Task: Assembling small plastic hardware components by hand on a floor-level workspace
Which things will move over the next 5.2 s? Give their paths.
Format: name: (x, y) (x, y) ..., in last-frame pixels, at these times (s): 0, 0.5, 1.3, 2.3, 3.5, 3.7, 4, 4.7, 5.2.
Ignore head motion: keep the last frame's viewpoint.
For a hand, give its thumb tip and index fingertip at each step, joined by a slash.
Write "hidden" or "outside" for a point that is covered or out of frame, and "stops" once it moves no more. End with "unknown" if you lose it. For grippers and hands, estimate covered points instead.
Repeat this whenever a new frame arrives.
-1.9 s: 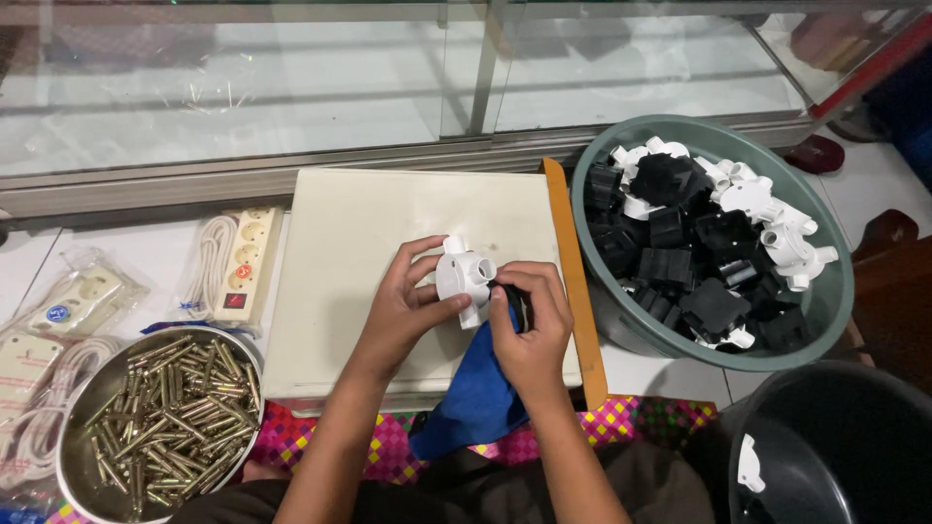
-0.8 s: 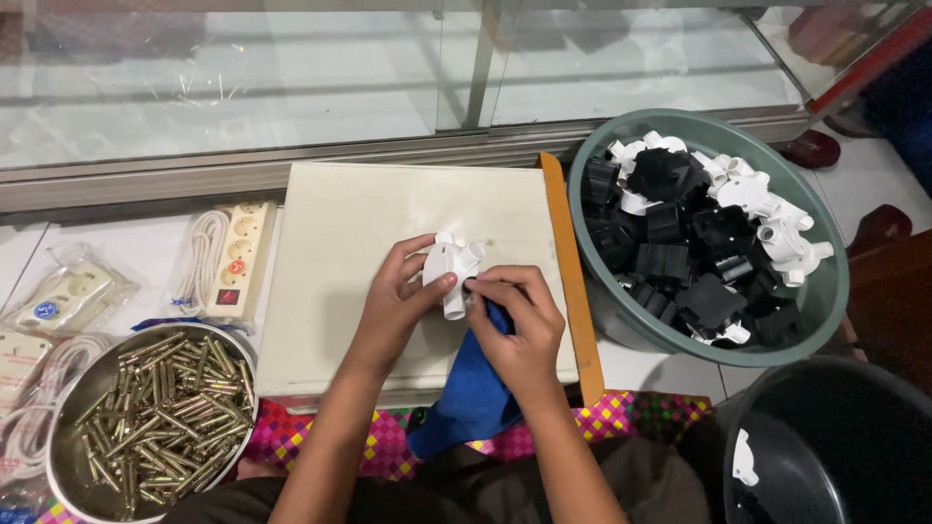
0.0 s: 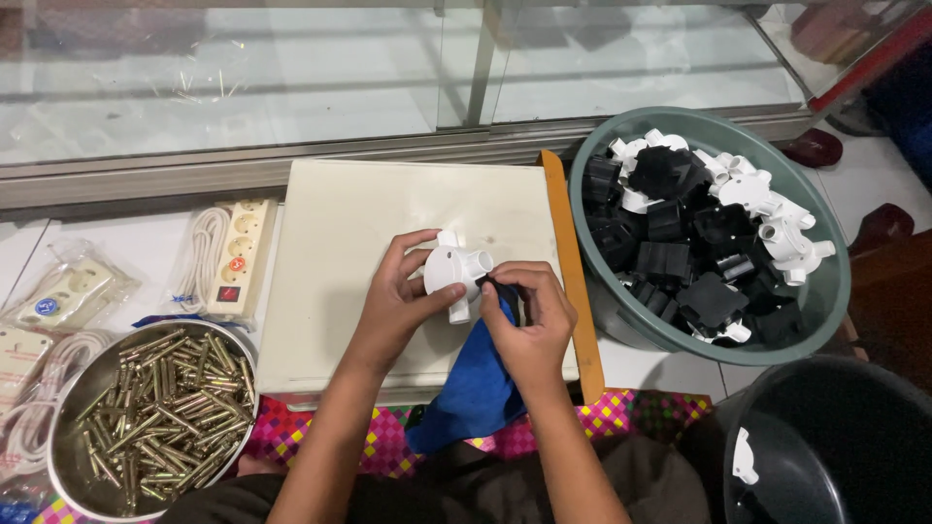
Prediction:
white round three-way junction box: (454, 274) (457, 265) (459, 266) (458, 266) (460, 266) (459, 266) (455, 263) (445, 260) (443, 259)
left hand: (461, 292)/(438, 236) (460, 283)/(430, 231) (453, 278)/(445, 238) (448, 277)/(443, 239) (446, 272)/(444, 243) (444, 271)/(441, 242) (457, 280)/(443, 240) (450, 270)/(434, 238) (449, 268)/(430, 240)
right hand: (487, 278)/(499, 280) (481, 281)/(494, 276) (492, 278)/(514, 268) (496, 276)/(514, 267) (496, 275)/(516, 267) (493, 275)/(514, 267) (485, 275)/(496, 272) (473, 285)/(470, 280) (463, 293)/(475, 287)

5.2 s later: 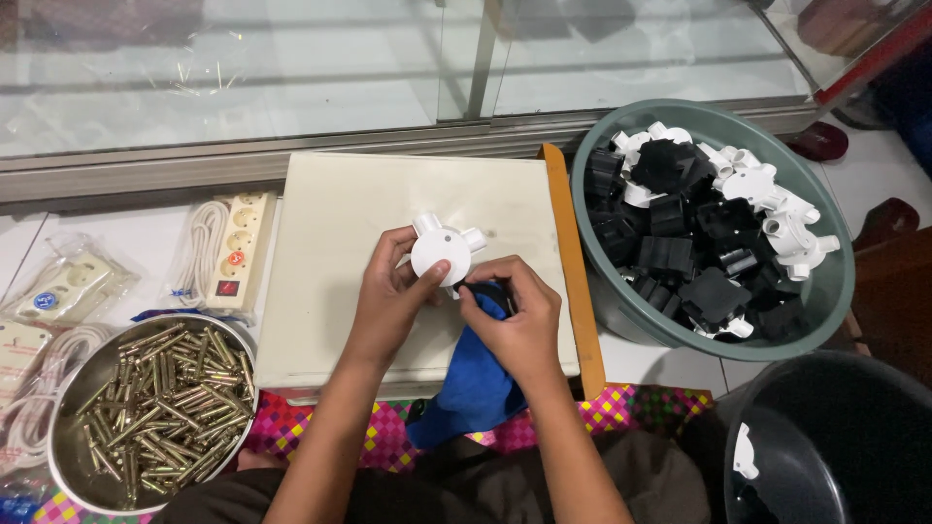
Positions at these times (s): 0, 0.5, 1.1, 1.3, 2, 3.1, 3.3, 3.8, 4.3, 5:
white round three-way junction box: (443, 253) (446, 254) (440, 251) (444, 251) (467, 260) (467, 258) (462, 251) (459, 243) (467, 257) (456, 238)
left hand: (450, 263)/(430, 234) (449, 264)/(436, 234) (445, 261)/(426, 237) (452, 265)/(429, 239) (461, 280)/(456, 244) (462, 282)/(454, 242) (457, 281)/(447, 246) (440, 263)/(435, 235) (463, 286)/(454, 243) (440, 261)/(438, 229)
right hand: (463, 288)/(476, 282) (482, 270)/(490, 270) (466, 278)/(470, 278) (452, 289)/(453, 292) (487, 264)/(485, 259) (491, 262)/(492, 251) (472, 268)/(470, 259) (470, 271)/(469, 263) (495, 261)/(494, 248) (464, 274)/(458, 256)

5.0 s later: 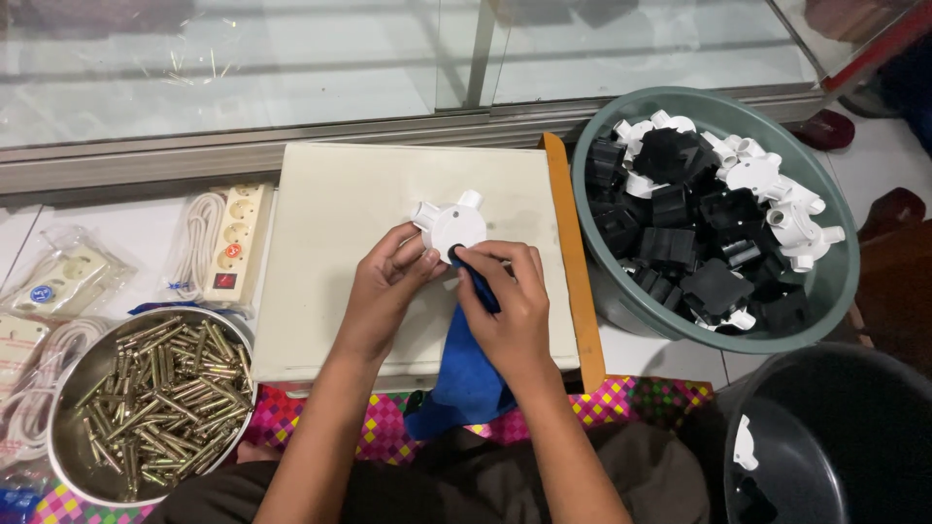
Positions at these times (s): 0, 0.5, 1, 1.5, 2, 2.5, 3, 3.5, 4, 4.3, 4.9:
white round three-way junction box: (454, 230) (465, 246) (461, 238) (454, 235) (464, 257) (453, 256) (452, 253) (448, 251) (450, 258) (449, 269) (446, 261)
left hand: (438, 253)/(437, 221) (461, 271)/(459, 235) (457, 274)/(450, 237) (442, 258)/(435, 228) (464, 287)/(459, 252) (451, 277)/(446, 239) (467, 272)/(450, 241) (460, 268)/(446, 238) (461, 273)/(454, 244) (466, 280)/(464, 253) (457, 275)/(454, 244)
right hand: (463, 267)/(457, 249) (493, 255)/(490, 233) (468, 265)/(453, 251) (485, 258)/(470, 239) (492, 256)/(481, 234) (491, 256)/(473, 237) (478, 260)/(469, 249) (458, 276)/(450, 268) (471, 263)/(463, 257) (477, 260)/(474, 252) (470, 267)/(462, 263)

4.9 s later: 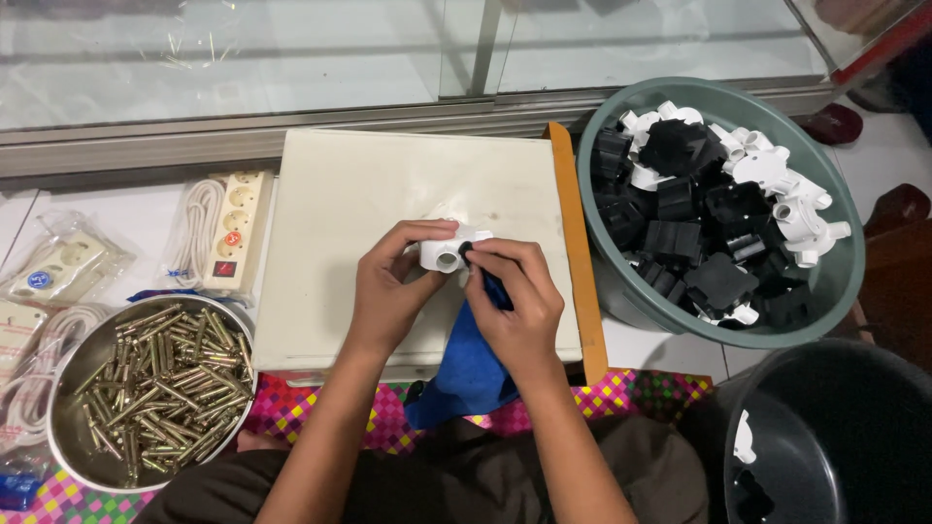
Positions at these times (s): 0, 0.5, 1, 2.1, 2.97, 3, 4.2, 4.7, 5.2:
left hand: (460, 267)/(458, 235) (461, 275)/(466, 247) (462, 271)/(455, 241) (467, 264)/(430, 242) (464, 277)/(451, 259) (464, 276)/(452, 258) (455, 271)/(447, 255) (448, 263)/(433, 249) (464, 273)/(439, 248)
right hand: (475, 259)/(467, 254) (475, 262)/(465, 256) (474, 253)/(472, 237) (489, 261)/(476, 247) (496, 257)/(482, 244) (495, 257)/(481, 244) (498, 256)/(478, 240) (484, 261)/(463, 247) (506, 252)/(489, 236)

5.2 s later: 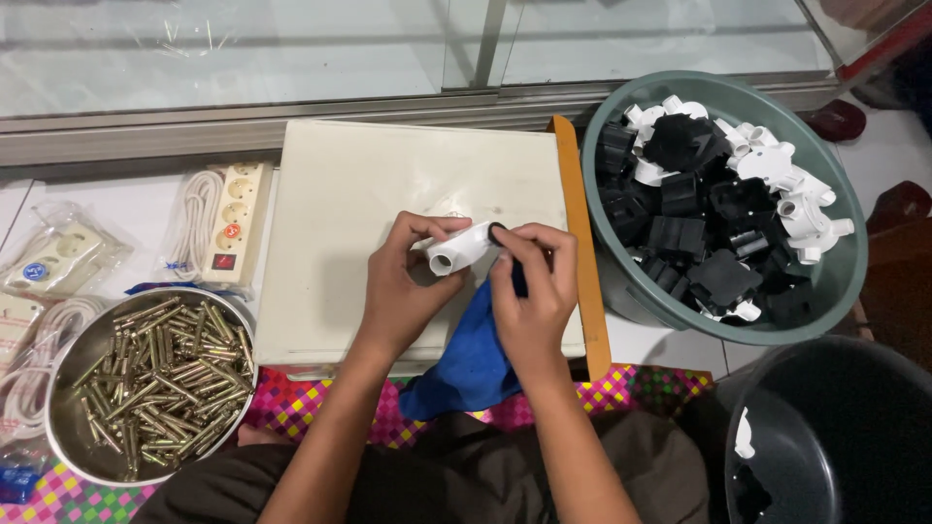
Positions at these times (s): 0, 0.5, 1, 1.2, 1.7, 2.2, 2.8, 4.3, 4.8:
white round three-way junction box: (462, 249) (456, 251) (453, 245) (453, 242) (451, 241) (451, 243) (447, 250) (442, 228) (452, 239)
left hand: (468, 268)/(444, 243) (466, 265)/(455, 249) (478, 259)/(447, 236) (471, 253)/(442, 228) (471, 256)/(442, 223) (460, 245)/(436, 225) (441, 233)/(414, 219) (432, 224)/(426, 198) (437, 231)/(442, 220)
right hand: (512, 247)/(495, 231) (508, 241)/(491, 224) (492, 250)/(477, 224) (501, 246)/(492, 222) (494, 247)/(480, 222) (509, 242)/(496, 211) (481, 251)/(475, 242) (507, 241)/(500, 229) (482, 256)/(476, 252)

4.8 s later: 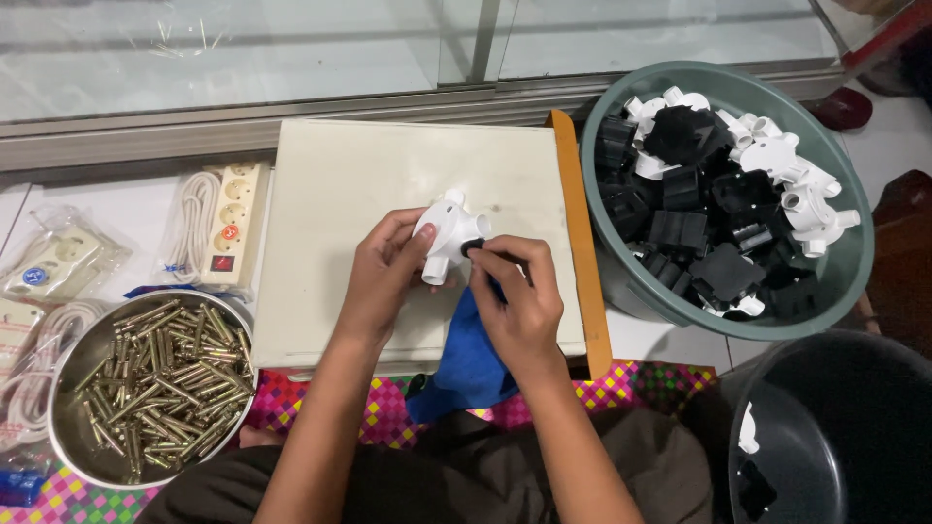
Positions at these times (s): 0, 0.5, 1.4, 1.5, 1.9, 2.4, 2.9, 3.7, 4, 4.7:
white round three-way junction box: (449, 236) (454, 243) (452, 250) (449, 249) (443, 250) (438, 249) (436, 245) (425, 231) (426, 227) (434, 230)
left hand: (433, 228)/(439, 217) (441, 233)/(453, 224) (437, 229)/(457, 214) (432, 227)/(455, 214) (424, 228)/(449, 214) (419, 231)/(443, 206) (412, 229)/(435, 207) (415, 219)/(419, 189) (429, 236)/(408, 180) (440, 242)/(417, 194)
right hand: (479, 253)/(472, 249) (487, 255)/(482, 255) (490, 256)/(478, 254) (488, 256)/(473, 254) (490, 253)/(481, 251) (493, 251)/(488, 238) (477, 258)/(467, 245) (478, 258)/(464, 255) (473, 251)/(479, 240) (465, 259)/(468, 241)

